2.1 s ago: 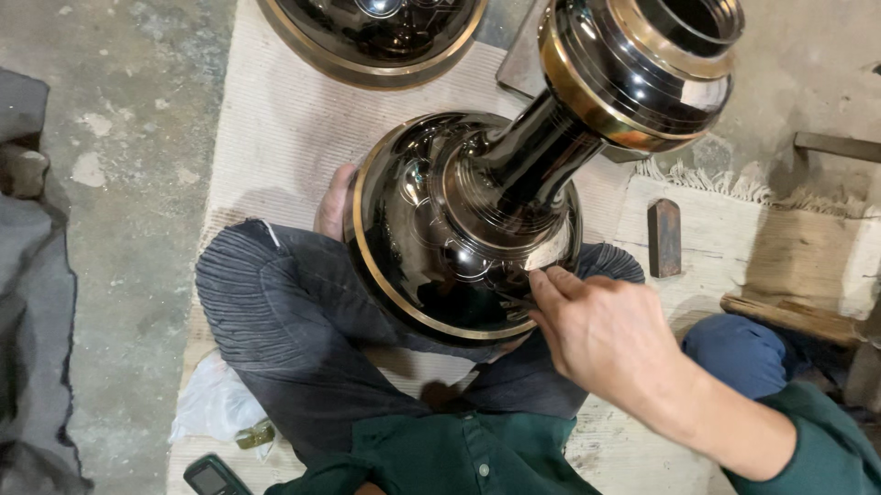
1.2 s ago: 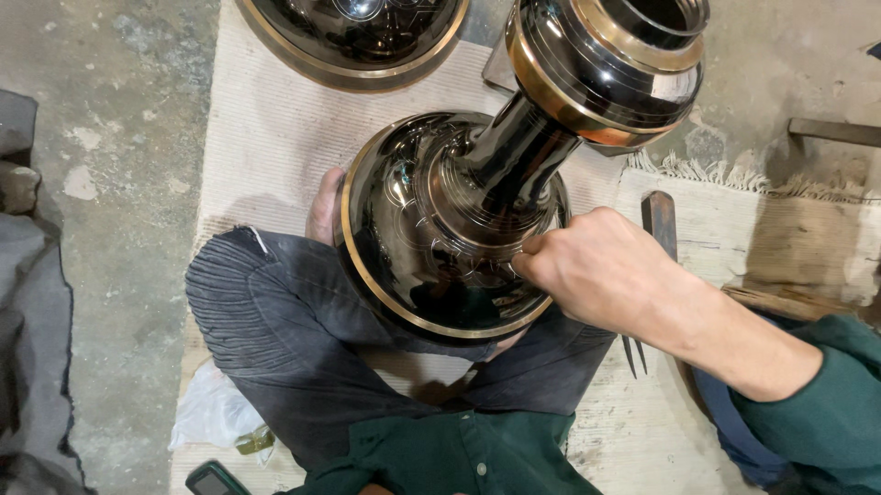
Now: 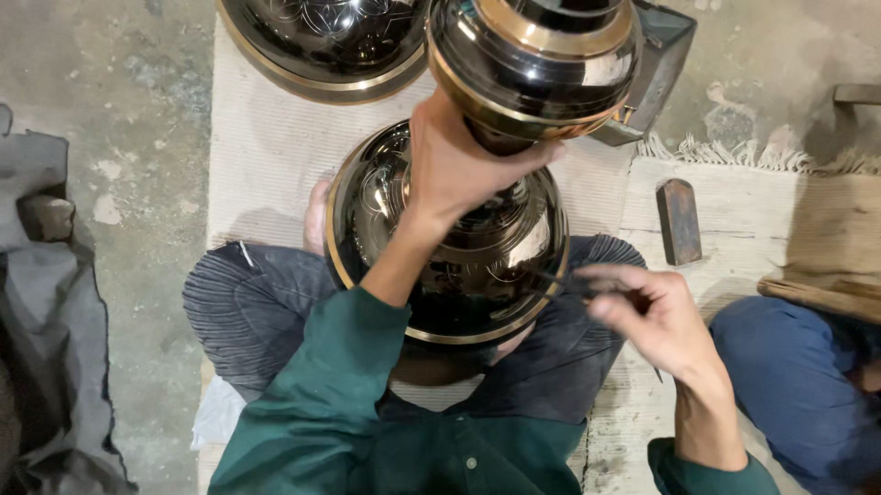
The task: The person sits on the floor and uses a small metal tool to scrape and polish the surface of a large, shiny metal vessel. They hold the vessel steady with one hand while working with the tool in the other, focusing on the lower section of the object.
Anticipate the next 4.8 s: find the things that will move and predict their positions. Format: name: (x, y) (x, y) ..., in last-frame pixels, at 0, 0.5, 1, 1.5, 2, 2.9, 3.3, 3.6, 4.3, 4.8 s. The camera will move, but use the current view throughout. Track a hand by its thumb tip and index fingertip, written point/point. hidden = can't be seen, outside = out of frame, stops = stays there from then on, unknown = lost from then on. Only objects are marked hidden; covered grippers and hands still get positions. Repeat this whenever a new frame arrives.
black and gold long-necked metal vessel: (485, 179) (505, 169) (507, 180) stops
dark two-pronged metal divider tool: (585, 286) (577, 280) (556, 282) (550, 280) (548, 280) (544, 283) stops
left hand: (552, 153)/(509, 84) (541, 196)/(498, 95) (512, 284)/(446, 211) (511, 280)/(444, 214) stops
right hand: (594, 302)/(584, 275) (574, 295)/(575, 263) (551, 301)/(549, 262) (550, 299)/(543, 262) (548, 301)/(540, 265) (543, 303)/(532, 264) (542, 302)/(532, 265) (548, 305)/(531, 266) stops

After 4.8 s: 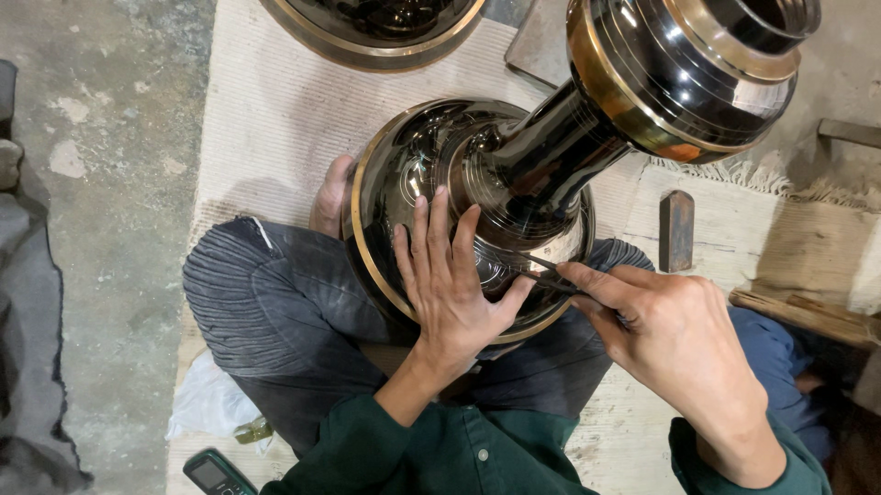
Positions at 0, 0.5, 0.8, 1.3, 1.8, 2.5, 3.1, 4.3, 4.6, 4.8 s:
dark two-pronged metal divider tool: (573, 283) (571, 283) (570, 282) (559, 280) (540, 294) (553, 292) (557, 284) (615, 291) (635, 331) (626, 320)
right hand: (580, 309)/(564, 265) (581, 307)/(564, 264) (576, 307)/(562, 263) (584, 305)/(558, 259) (574, 351)/(520, 280) (586, 326)/(544, 289) (551, 314)/(549, 265) (605, 322)/(594, 267) (614, 351)/(614, 297) (613, 338)/(613, 297)

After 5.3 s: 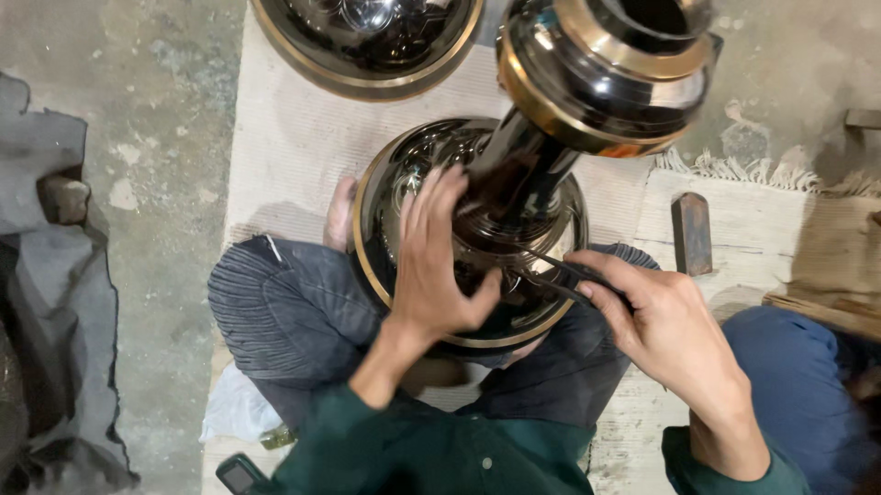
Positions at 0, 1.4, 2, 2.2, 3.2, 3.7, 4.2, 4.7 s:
dark two-pronged metal divider tool: (581, 281) (549, 282) (528, 291) (517, 307) (511, 313) hidden hidden hidden
left hand: (503, 267)/(459, 176) (514, 287)/(443, 218) (467, 307)/(436, 220) (456, 310)/(429, 222) (453, 312)/(431, 228) (453, 312)/(448, 234) (451, 314)/(462, 240) (453, 313)/(462, 242)
right hand: (580, 294)/(575, 258) (550, 304)/(543, 265) (570, 339)/(509, 279) (543, 351)/(494, 286) (517, 330)/(519, 278) (547, 296)/(521, 272) (542, 283)/(534, 276) (541, 282)/(541, 277)

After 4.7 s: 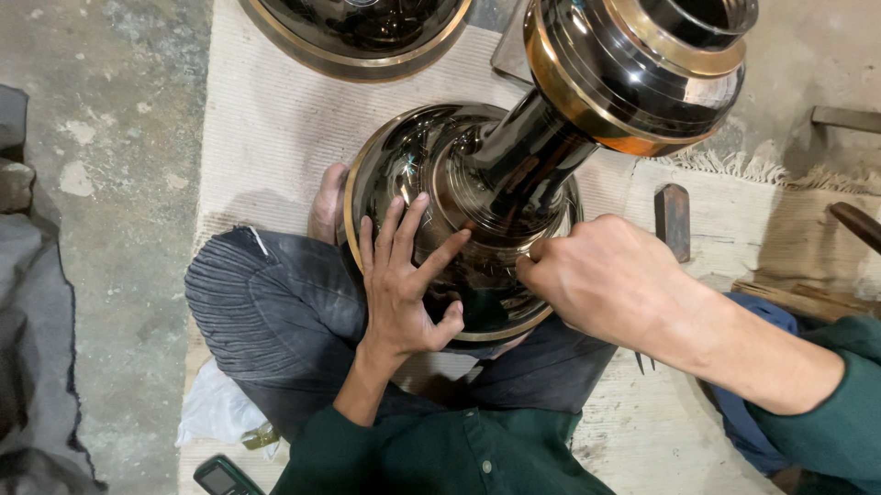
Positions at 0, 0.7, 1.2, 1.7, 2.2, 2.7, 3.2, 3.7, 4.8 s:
black and gold long-necked metal vessel: (515, 168) (515, 165) (514, 166) (529, 164) (531, 162) (531, 156) (521, 171) stops
dark two-pronged metal divider tool: hidden hidden hidden (557, 275) (615, 339) (603, 281) (582, 279) (573, 275) (559, 273)
left hand: (457, 306)/(469, 233) (455, 305)/(468, 232) (456, 305)/(467, 232) (478, 267)/(452, 180) (616, 138)/(587, 46) (576, 180)/(535, 82) (527, 282)/(461, 209) (524, 278)/(456, 211) (522, 278)/(454, 212)
right hand: (553, 275)/(552, 270) (545, 270)/(550, 272) (540, 268)/(571, 281) (608, 296)/(570, 260) (605, 365)/(605, 314) (606, 297)/(609, 264) (583, 300)/(580, 263) (577, 298)/(572, 263) (571, 297)/(564, 262)

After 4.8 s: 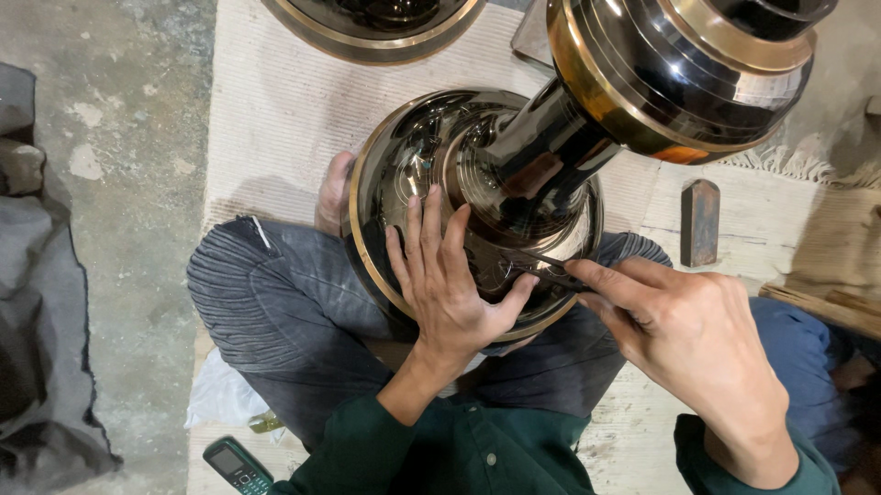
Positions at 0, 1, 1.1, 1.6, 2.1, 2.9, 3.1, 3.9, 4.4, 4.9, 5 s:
dark two-pronged metal divider tool: (570, 276) (557, 283) (556, 288) (547, 294) (556, 301) (556, 286) (553, 283) hidden hidden (648, 311) (664, 326)
left hand: (532, 277)/(460, 206) (523, 288)/(461, 210) (522, 293)/(460, 213) (519, 299)/(459, 216) (509, 301)/(457, 217) (503, 305)/(499, 229) (507, 307)/(509, 240) (517, 312)/(528, 254) (519, 314)/(529, 254) (623, 180)/(552, 44) (662, 136)/outside
right hand: (582, 303)/(576, 266) (597, 328)/(540, 264) (589, 335)/(536, 270) (565, 338)/(529, 276) (585, 347)/(542, 289) (562, 317)/(555, 279) (579, 303)/(556, 269) (579, 281)/(553, 265) (584, 279)/(574, 269) (633, 347)/(620, 284) (632, 350)/(623, 294)

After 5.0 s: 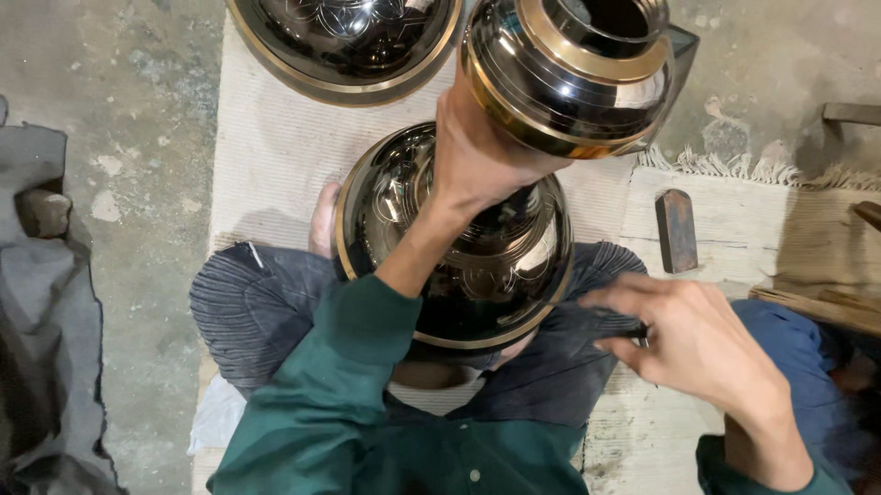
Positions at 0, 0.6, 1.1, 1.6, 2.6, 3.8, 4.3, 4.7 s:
dark two-pronged metal divider tool: (617, 322) (577, 281) (553, 283) (546, 284) (525, 289) (515, 295) (515, 297) (528, 311)
left hand: (582, 154)/(522, 54) (532, 201)/(493, 109) (510, 287)/(446, 223) (509, 285)/(446, 227) (490, 301)/(436, 233) (467, 312)/(417, 239) (467, 316)/(449, 246) (487, 326)/(448, 251)
right hand: (591, 347)/(578, 296) (582, 294)/(576, 258) (555, 305)/(545, 268) (551, 306)/(542, 266) (563, 321)/(504, 270) (520, 325)/(517, 292) (525, 316)/(520, 279) (530, 335)/(532, 291)

